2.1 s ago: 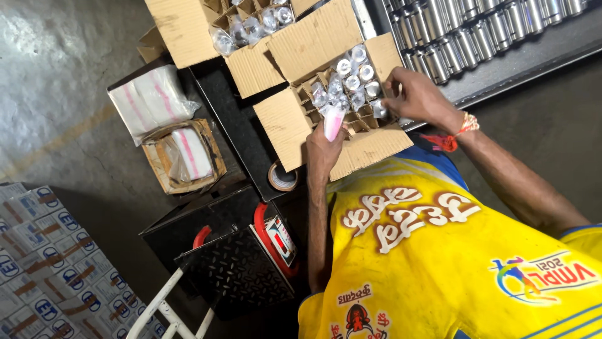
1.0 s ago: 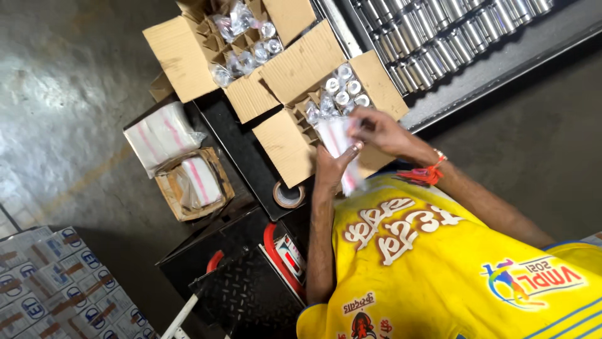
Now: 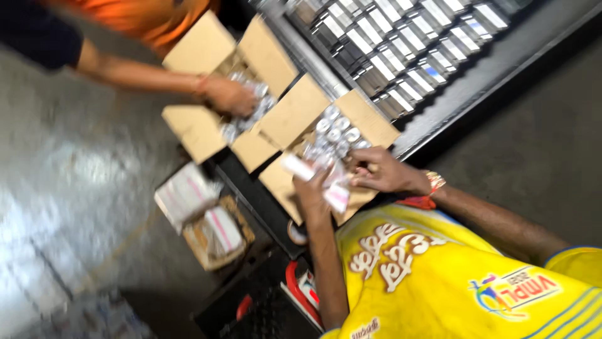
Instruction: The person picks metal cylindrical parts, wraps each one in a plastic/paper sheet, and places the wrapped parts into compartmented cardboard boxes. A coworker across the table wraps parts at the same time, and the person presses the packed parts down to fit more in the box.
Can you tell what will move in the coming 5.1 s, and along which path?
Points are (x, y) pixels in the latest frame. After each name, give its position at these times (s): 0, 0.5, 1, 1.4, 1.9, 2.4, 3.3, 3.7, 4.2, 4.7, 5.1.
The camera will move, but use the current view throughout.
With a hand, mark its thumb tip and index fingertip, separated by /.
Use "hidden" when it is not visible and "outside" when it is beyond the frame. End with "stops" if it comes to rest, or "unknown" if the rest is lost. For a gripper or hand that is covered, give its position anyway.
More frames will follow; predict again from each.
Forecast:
stack of pink-striped plastic bags: (316, 182) (304, 184) (309, 175) (305, 167) (311, 170) (324, 196) (349, 187) (360, 160) (351, 177) (333, 174) (322, 168)
clear plastic bag: (337, 177) (321, 174) (320, 166) (327, 172) (327, 168) (340, 176) (366, 159) (385, 140) (369, 162) hidden hidden
shiny metal cylinder: hidden hidden (421, 37) (389, 97) (337, 166) (348, 168) (367, 156) (389, 138) (369, 162) hidden hidden
left hand: (333, 164)/(323, 160) (306, 173)/(305, 160) (313, 168)/(303, 164) (317, 163)/(311, 165) (324, 167)/(316, 164) (337, 187)/(336, 185) (362, 174)/(361, 180) (368, 161)/(361, 168) (363, 168)/(363, 177) (350, 164)/(347, 167) (308, 148)/(311, 145)
right hand: (352, 185)/(357, 174) (413, 80)/(425, 70) (389, 56)/(401, 31) (386, 85)/(375, 89) (339, 164)/(337, 169) (342, 164)/(343, 158) (375, 167)/(362, 159) (389, 134)/(388, 131) (375, 169)/(362, 157) (361, 163)/(363, 158) (373, 161)/(373, 159)

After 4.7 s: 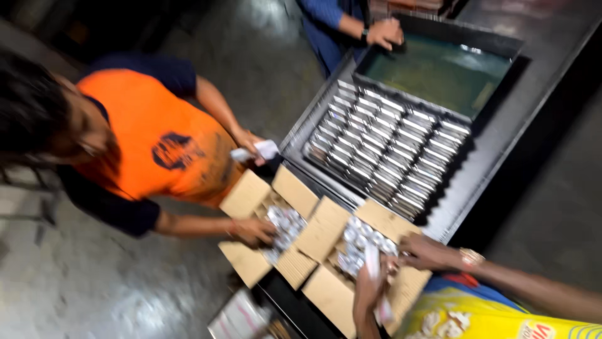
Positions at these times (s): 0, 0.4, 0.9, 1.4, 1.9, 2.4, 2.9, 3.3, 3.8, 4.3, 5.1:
stack of pink-striped plastic bags: (377, 281) (364, 276) (347, 269) (341, 270) (364, 279) (376, 284) (374, 295) (344, 293) (340, 322) (354, 306) (364, 304)
clear plastic bag: hidden hidden hidden hidden hidden (370, 260) (381, 264) (360, 280) (352, 294) (363, 287) (374, 294)
left hand: (391, 267)/(389, 270) (345, 257)/(347, 254) (344, 256)/(351, 248) (333, 261)/(337, 250) (368, 272)/(366, 263) (385, 268)/(377, 260) (378, 279)/(375, 280) (357, 282)/(346, 275) (343, 301)/(337, 301) (351, 287)/(351, 286) (367, 284)/(369, 288)
right hand: (401, 264)/(402, 258) (411, 260)/(412, 257) (372, 277)/(369, 277) (368, 280)/(378, 281) (368, 264)/(369, 262) (380, 260)/(374, 251) (400, 307)/(404, 294) (388, 251)/(398, 250) (388, 176)/(385, 172) (409, 151)/(401, 138) (391, 288)/(382, 278)

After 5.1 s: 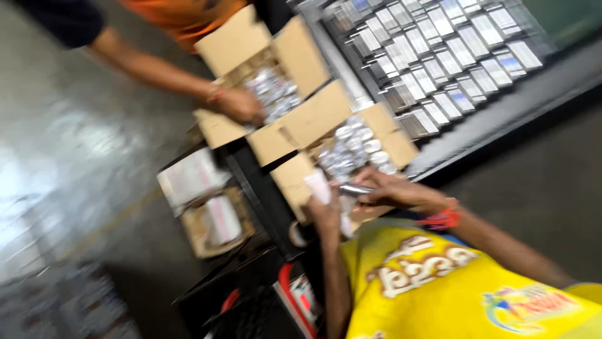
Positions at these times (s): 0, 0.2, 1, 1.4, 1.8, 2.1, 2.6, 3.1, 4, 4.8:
stack of pink-striped plastic bags: (326, 199) (335, 197) (371, 180) (365, 181) (366, 192) (339, 196) (341, 200) (336, 204) (331, 179) (359, 206)
clear plastic bag: (340, 193) (346, 193) (419, 180) (380, 172) (378, 178) hidden hidden hidden (374, 181) (374, 181)
shiny metal cylinder: (357, 189) (354, 198) (418, 174) (382, 169) (378, 178) hidden hidden hidden (374, 181) (374, 181)
clear plastic bag: hidden hidden hidden hidden hidden hidden (358, 186) (354, 174) (348, 183) (377, 201)
shiny metal cylinder: hidden hidden hidden hidden hidden hidden hidden hidden (459, 54) (378, 177)
left hand: (337, 183)/(336, 187) (341, 190)/(335, 193) (380, 183)/(372, 188) (371, 191)/(363, 188) (376, 190)/(372, 194) (349, 187)/(354, 183) (352, 190)/(348, 182) (339, 179)/(342, 178) (343, 170)/(333, 171) (372, 200)/(375, 198)
right hand: (363, 194)/(356, 183) (354, 206)/(351, 191) (413, 169)/(410, 163) (374, 175)/(380, 159) (378, 186)/(374, 173) (373, 183)/(371, 179) (361, 175)/(357, 165) (374, 192)/(374, 185) (453, 53)/(457, 42) (379, 168)/(377, 161)

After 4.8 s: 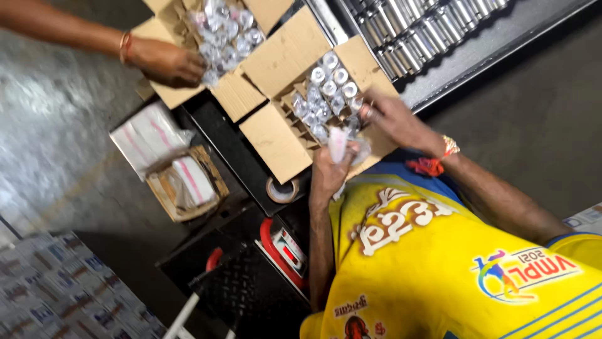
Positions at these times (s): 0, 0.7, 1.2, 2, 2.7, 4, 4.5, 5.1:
stack of pink-striped plastic bags: (338, 155) (330, 148) (308, 165) (321, 168) (305, 157) (312, 157) (320, 167) (317, 166)
clear plastic bag: (357, 149) (356, 155) (345, 105) hidden hidden (345, 116) stops
shiny metal cylinder: (357, 122) (358, 148) (345, 105) hidden hidden (345, 116) stops
clear plastic bag: hidden hidden hidden (326, 148) (320, 140) (331, 151) (358, 144) (347, 133)
shiny metal cylinder: hidden hidden hidden hidden hidden (340, 150) (357, 137) (347, 133)
left hand: (352, 149)/(355, 145) (344, 142)/(345, 137) (312, 144)/(313, 142) (332, 153)/(327, 141) (324, 143)/(315, 139) (325, 147)/(320, 148) (331, 147)/(336, 146) (314, 153)/(317, 145)
right hand: (359, 112)/(357, 104) (358, 148)/(351, 142) (357, 135)/(344, 106) (331, 132)/(322, 124) (345, 160)/(345, 147) (343, 157)/(340, 153) (360, 135)/(350, 130) (356, 124)/(356, 121)

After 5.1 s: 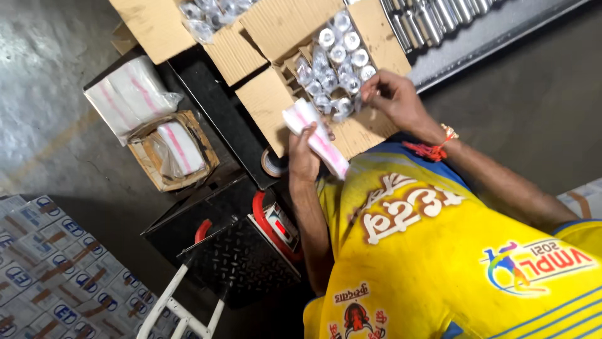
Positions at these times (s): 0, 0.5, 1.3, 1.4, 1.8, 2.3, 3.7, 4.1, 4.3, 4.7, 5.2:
stack of pink-striped plastic bags: (316, 138) (321, 138) (282, 128) (253, 140) (276, 126) (306, 128) (299, 146) (309, 134) (315, 143) (295, 144) (264, 113)
clear plastic bag: hidden (333, 119) (312, 103) (277, 114) (303, 112) (320, 117) hidden hidden hidden hidden hidden
clear plastic bag: hidden hidden hidden hidden hidden hidden hidden (312, 119) (320, 123) (335, 88) (290, 99)
left hand: (314, 124)/(316, 116) (335, 125)/(326, 115) (290, 116)/(281, 109) (266, 119)/(261, 119) (289, 113)/(287, 115) (317, 111)/(314, 115) (294, 118)/(298, 117) (324, 123)/(306, 117) (324, 127)/(316, 114) (295, 113)/(293, 106) (282, 107)/(278, 101)
right hand: (361, 95)/(361, 92) (342, 93)/(332, 94) (346, 94)/(342, 91) (400, 16)/(392, 17) outside (351, 118)/(342, 113) (319, 107)/(308, 57) (332, 107)/(326, 90) (325, 107)/(323, 104) (355, 101)/(356, 94) (396, 39)/(392, 24)

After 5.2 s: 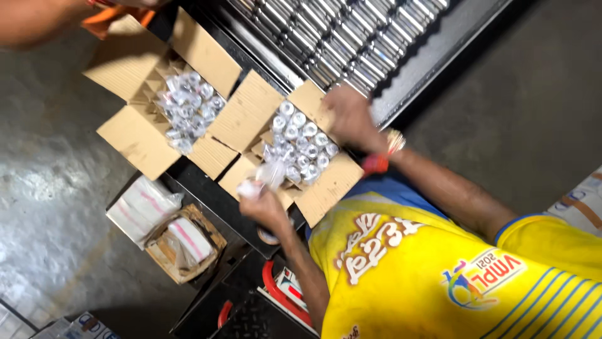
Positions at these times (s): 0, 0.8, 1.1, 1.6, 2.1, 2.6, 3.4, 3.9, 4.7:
stack of pink-striped plastic bags: (252, 191) (299, 200) (302, 197) (303, 210) (289, 212) (306, 211) (278, 209) (270, 202) (283, 167)
clear plastic bag: (272, 173) (296, 184) (315, 188) (326, 165) (306, 163) hidden hidden hidden hidden
shiny metal cylinder: hidden (312, 176) (319, 184) (327, 164) (306, 163) hidden hidden hidden hidden
clear plastic bag: hidden hidden hidden hidden hidden (301, 199) (288, 195) (289, 192) (289, 164)
left hand: (266, 181)/(262, 178) (300, 177)/(296, 177) (313, 191)/(311, 188) (304, 190)/(306, 192) (284, 194)/(286, 188) (310, 196)/(300, 187) (292, 187)/(283, 186) (271, 188)/(271, 199) (292, 168)/(288, 170)
right hand: (335, 107)/(327, 98) (327, 170)/(321, 164) (316, 171)/(314, 167) (323, 166)/(318, 167) (313, 191)/(307, 184) (292, 186)/(292, 182) (311, 210)/(305, 198) (345, 90)/(353, 85) (316, 159)/(310, 155)

